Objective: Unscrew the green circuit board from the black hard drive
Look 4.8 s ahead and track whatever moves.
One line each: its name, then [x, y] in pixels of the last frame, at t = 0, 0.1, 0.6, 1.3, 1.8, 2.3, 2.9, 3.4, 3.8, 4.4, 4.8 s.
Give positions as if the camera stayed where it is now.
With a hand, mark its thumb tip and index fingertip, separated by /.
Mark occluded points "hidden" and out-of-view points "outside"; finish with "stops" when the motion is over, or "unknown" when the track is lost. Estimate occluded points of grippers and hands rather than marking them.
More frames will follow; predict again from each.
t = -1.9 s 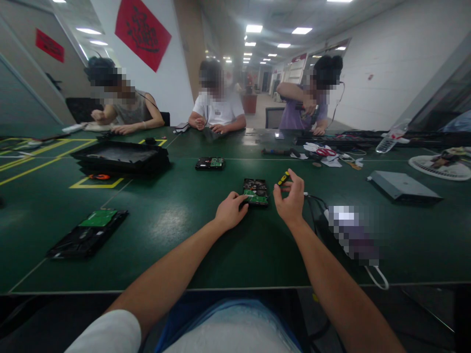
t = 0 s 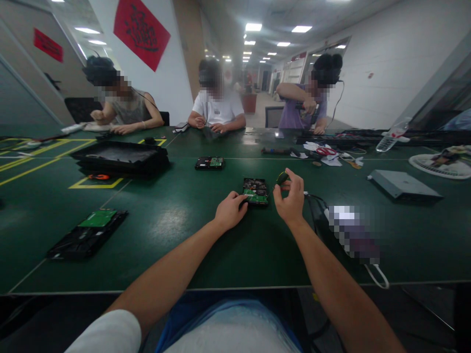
yellow and black screwdriver: [280, 181] [280, 181] [281, 182] [280, 182] [280, 182] [279, 182] [279, 182] [280, 182] [286, 180] [316, 199] [300, 183]
right hand: [278, 186]/[287, 168] [278, 186]/[288, 168] [278, 186]/[289, 168] [276, 185]/[289, 169] [276, 186]/[288, 168] [276, 185]/[287, 168] [277, 185]/[288, 167] [276, 186]/[289, 168] [279, 184]/[294, 167] [312, 200]/[324, 184] [294, 185]/[306, 165]

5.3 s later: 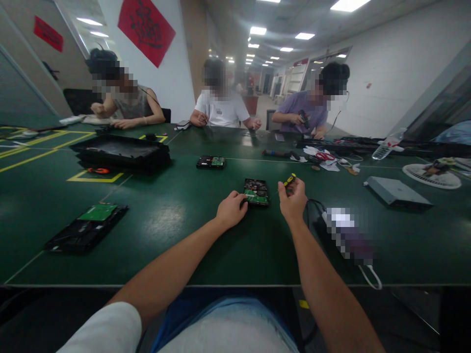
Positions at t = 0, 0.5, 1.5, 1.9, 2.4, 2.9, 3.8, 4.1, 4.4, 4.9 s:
right hand: [281, 183]/[293, 177] [279, 184]/[291, 177] [275, 184]/[290, 175] [272, 184]/[288, 168] [270, 186]/[278, 178] [271, 185]/[273, 180] [281, 181]/[274, 185] [283, 181]/[276, 186] [283, 181]/[275, 186] [279, 182]/[272, 186]

